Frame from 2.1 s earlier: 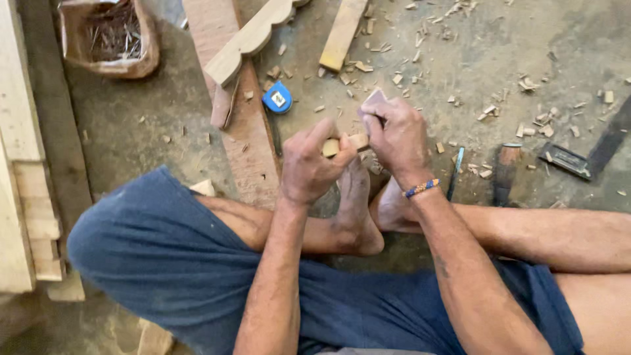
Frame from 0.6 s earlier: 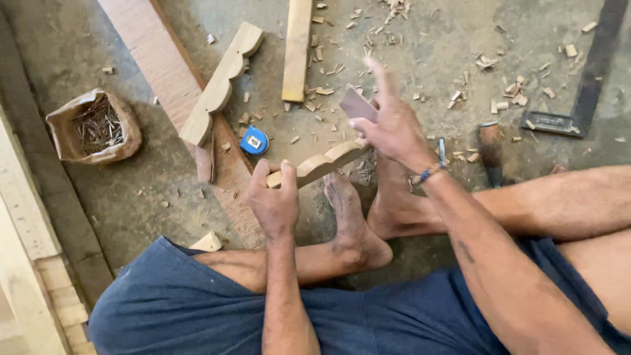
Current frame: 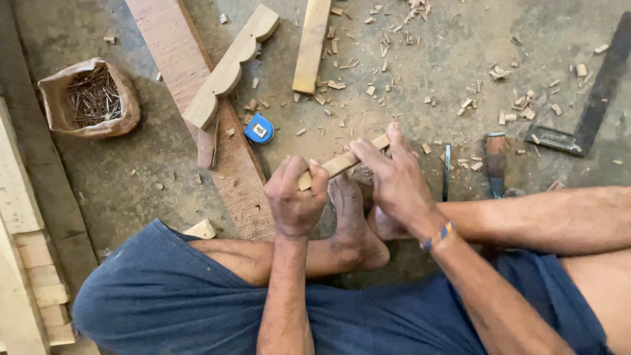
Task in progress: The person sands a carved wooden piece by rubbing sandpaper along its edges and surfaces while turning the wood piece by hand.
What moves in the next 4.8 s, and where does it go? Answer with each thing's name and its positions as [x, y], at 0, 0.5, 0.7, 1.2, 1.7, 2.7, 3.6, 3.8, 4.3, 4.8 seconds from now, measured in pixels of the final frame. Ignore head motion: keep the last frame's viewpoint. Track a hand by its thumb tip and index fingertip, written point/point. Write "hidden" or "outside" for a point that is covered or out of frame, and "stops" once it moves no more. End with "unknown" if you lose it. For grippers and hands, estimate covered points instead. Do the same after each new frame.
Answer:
scalloped wooden piece: [345, 162] [346, 169] [347, 156] [349, 167] [349, 166] [350, 164] [394, 154] [370, 153] [357, 171] [352, 176]
folded brown sandpaper: hidden hidden hidden hidden hidden [432, 116] [415, 131] [411, 135] [436, 112] [346, 182]
left hand: [312, 159]/[307, 172] [322, 170]/[315, 179] [323, 162]/[314, 171] [320, 166]/[313, 177] [321, 162]/[312, 172] [295, 166]/[297, 179] [379, 177]/[381, 149] [361, 154]/[378, 153] [343, 159]/[366, 157] [335, 178]/[357, 177]
right hand: [378, 161]/[354, 135] [377, 150]/[353, 135] [383, 160]/[356, 139] [383, 173]/[360, 145] [372, 169]/[355, 139] [433, 137]/[429, 93] [395, 133]/[397, 143] [408, 112]/[402, 122] [434, 123]/[433, 88] [370, 188]/[342, 179]

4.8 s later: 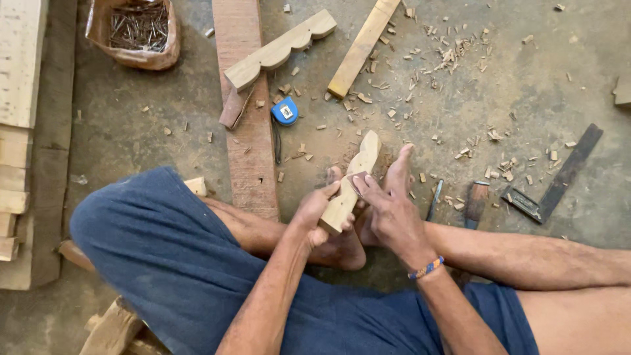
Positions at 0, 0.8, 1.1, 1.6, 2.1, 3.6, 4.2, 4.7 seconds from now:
folded brown sandpaper: [357, 181] [362, 159] [417, 148] [357, 158] [355, 164] [369, 168] [373, 159] [381, 161]
left hand: [336, 180]/[355, 185] [338, 183]/[355, 193] [348, 203]/[338, 179] [353, 214]/[340, 199] [343, 210]/[332, 196] [347, 214]/[339, 192] [346, 206]/[337, 189] [335, 203]/[332, 194]
right hand: [375, 193]/[355, 177] [375, 175]/[361, 151] [422, 161]/[408, 131] [369, 171]/[351, 153] [373, 173]/[351, 157] [378, 179]/[368, 155] [384, 175]/[372, 155] [385, 177]/[383, 154]

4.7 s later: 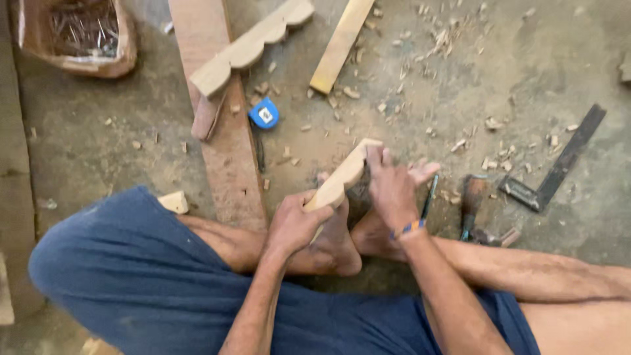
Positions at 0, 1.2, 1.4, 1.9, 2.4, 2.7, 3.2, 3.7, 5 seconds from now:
scalloped wooden piece: [341, 179] [340, 175] [342, 176] [340, 175] [341, 173] [340, 170] [375, 123] [385, 150] [339, 171]
folded brown sandpaper: [374, 154] [377, 133] [374, 148] [352, 172] [349, 170] [346, 170] [410, 167] [416, 176] [353, 160]
left hand: [329, 209]/[325, 198] [331, 199]/[329, 202] [331, 202]/[329, 194] [329, 198]/[328, 203] [336, 202]/[331, 186] [336, 201]/[331, 183] [360, 200]/[345, 152] [383, 193]/[345, 143] [337, 178]/[324, 162]
right hand: [379, 171]/[376, 145] [379, 147]/[379, 134] [376, 167]/[373, 141] [362, 200]/[359, 160] [367, 189]/[349, 153] [363, 188]/[346, 156] [423, 157]/[412, 138] [395, 178]/[392, 167] [365, 161]/[368, 144]

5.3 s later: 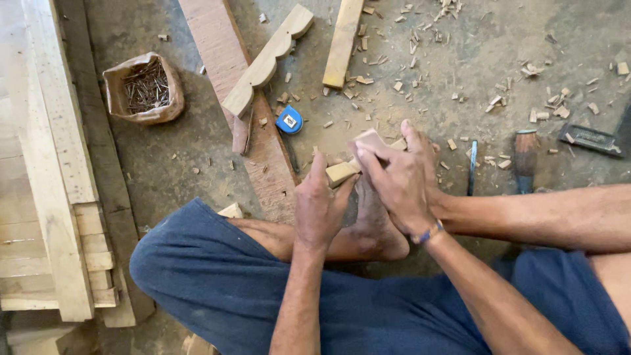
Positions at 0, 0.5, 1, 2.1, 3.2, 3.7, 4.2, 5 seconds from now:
folded brown sandpaper: [369, 144] [360, 136] [366, 143] [373, 157] [373, 149] [415, 142] [409, 142] [401, 142]
left hand: [357, 176]/[337, 162] [344, 185]/[327, 153] [346, 182]/[333, 166] [341, 176]/[330, 160] [351, 173]/[338, 164] [327, 159]/[315, 165] [314, 152]/[314, 164] [307, 155]/[306, 168]
right hand: [363, 157]/[368, 144] [358, 156]/[356, 152] [354, 152]/[358, 148] [364, 156]/[371, 151] [369, 160]/[375, 157] [412, 152]/[417, 136] [364, 191]/[346, 155] [398, 150]/[402, 135]

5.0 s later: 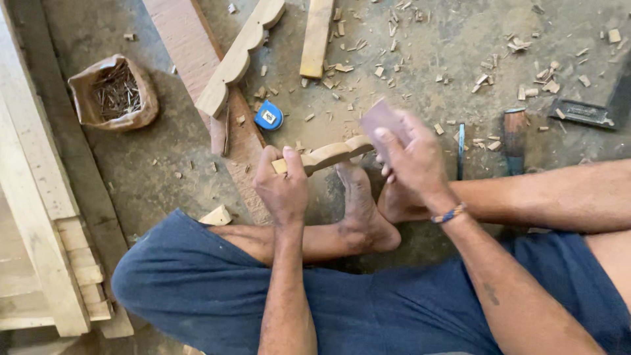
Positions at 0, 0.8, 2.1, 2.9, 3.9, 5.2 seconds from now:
folded brown sandpaper: [383, 122] [347, 120] [358, 137] [359, 134] [360, 129] [352, 115]
left hand: [285, 146]/[286, 161] [290, 150]/[290, 160] [292, 151]/[293, 161] [285, 135]/[286, 148] [275, 129]/[279, 142] [277, 125]/[280, 136]
right hand: [380, 132]/[383, 114] [349, 135]/[354, 118] [364, 130]/[370, 132] [353, 147]/[353, 135] [361, 128]/[363, 123] [343, 127]/[355, 132]

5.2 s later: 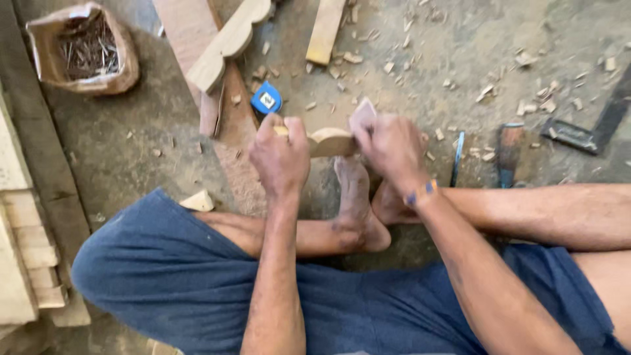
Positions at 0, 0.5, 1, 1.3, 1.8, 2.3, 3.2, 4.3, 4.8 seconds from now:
folded brown sandpaper: [363, 115] [410, 121] [338, 132] [330, 132] [345, 140] [368, 152] hidden hidden [367, 120]
left hand: [290, 115]/[291, 128] [290, 121]/[289, 136] [292, 119]/[293, 130] [297, 123]/[295, 131] [297, 115]/[293, 122] [296, 121]/[293, 131] [288, 121]/[287, 129] [298, 113]/[296, 121] [296, 128]/[293, 133]
right hand: [354, 127]/[364, 133] [401, 138]/[415, 106] [355, 156]/[338, 121] [358, 159]/[335, 129] [365, 150]/[344, 119] [389, 157]/[365, 125] [376, 162]/[360, 126] [384, 149]/[368, 124] [390, 124]/[366, 97]

